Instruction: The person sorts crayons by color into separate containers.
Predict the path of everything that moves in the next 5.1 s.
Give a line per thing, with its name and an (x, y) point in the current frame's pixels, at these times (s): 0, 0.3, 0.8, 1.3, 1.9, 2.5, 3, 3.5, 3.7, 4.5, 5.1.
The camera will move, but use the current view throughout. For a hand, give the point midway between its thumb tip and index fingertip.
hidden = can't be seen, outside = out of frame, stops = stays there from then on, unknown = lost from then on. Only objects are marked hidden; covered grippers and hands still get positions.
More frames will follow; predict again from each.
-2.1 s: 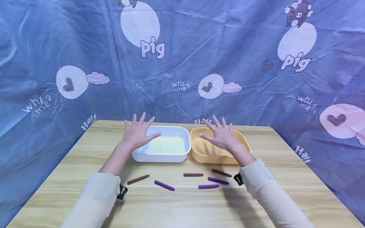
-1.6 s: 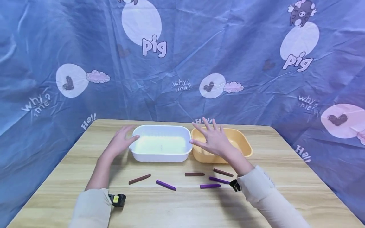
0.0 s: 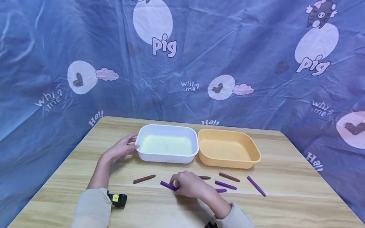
purple crayon: (170, 186) (170, 186) (173, 183) (177, 168) (176, 147) (172, 133) (170, 132) (169, 137) (169, 138) (169, 141) (169, 141)
right hand: (176, 191) (178, 189) (182, 185) (185, 170) (184, 149) (180, 134) (177, 133) (176, 138) (176, 138) (177, 138) (199, 148)

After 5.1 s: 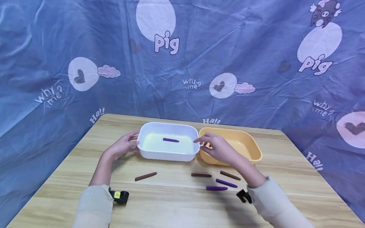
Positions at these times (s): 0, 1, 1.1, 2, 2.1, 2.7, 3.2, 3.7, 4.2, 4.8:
purple crayon: (217, 188) (217, 188) (214, 185) (215, 186) (214, 183) (210, 172) (204, 162) (199, 155) (187, 145) (178, 135)
right hand: (201, 146) (223, 188) (224, 190) (225, 189) (224, 187) (220, 175) (215, 165) (207, 156) (197, 145) (187, 136)

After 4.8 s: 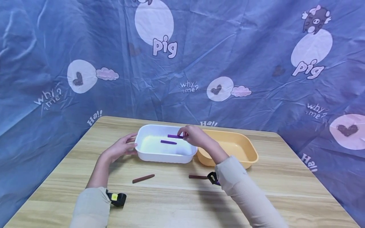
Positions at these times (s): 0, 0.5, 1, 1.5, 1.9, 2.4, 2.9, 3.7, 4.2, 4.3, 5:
purple crayon: (176, 136) (170, 135) (168, 138) (166, 142) (167, 144) (168, 148) stops
purple crayon: (218, 184) (218, 184) (218, 184) (218, 184) (218, 184) (218, 184) (218, 184) (218, 184) (236, 191) (236, 191) (236, 180)
right hand: (184, 138) (178, 136) (176, 140) (174, 143) (175, 144) (177, 142) (200, 146) (233, 185) (235, 191) (235, 191) (234, 179)

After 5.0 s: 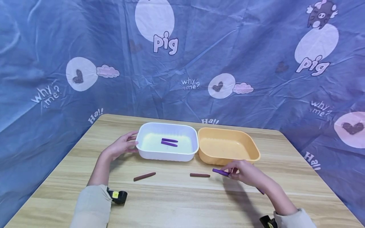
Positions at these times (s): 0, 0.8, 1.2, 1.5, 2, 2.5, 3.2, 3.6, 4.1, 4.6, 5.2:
purple crayon: (222, 173) (214, 158) (207, 153) (201, 147) (191, 141) (180, 138) (169, 140) (168, 143) (167, 146) stops
right hand: (231, 175) (223, 160) (215, 155) (208, 150) (198, 143) (187, 140) (176, 142) (175, 145) (174, 147) (175, 145) (200, 145)

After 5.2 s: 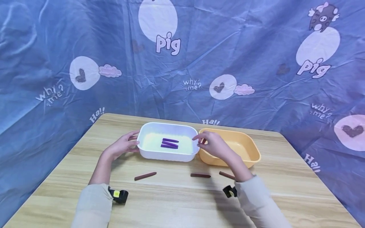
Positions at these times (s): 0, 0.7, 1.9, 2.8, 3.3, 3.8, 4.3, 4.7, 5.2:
purple crayon: (255, 185) (255, 185) (255, 184) (253, 179) (251, 173) (245, 167) (234, 154) (224, 148) (209, 142)
right hand: (200, 144) (241, 160) (262, 189) (262, 184) (259, 178) (253, 170) (243, 157) (233, 151) (218, 145)

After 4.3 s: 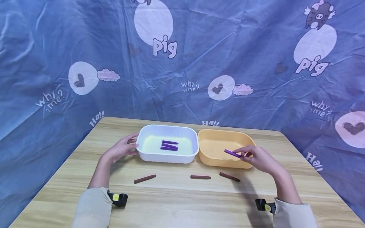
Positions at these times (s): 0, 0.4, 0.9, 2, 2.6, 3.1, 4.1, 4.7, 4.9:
purple crayon: (233, 154) (223, 149) (208, 142) (181, 140) (170, 145) (168, 151) stops
right hand: (243, 157) (232, 151) (217, 145) (188, 141) (177, 146) (175, 151) (194, 140) (255, 146) (261, 151)

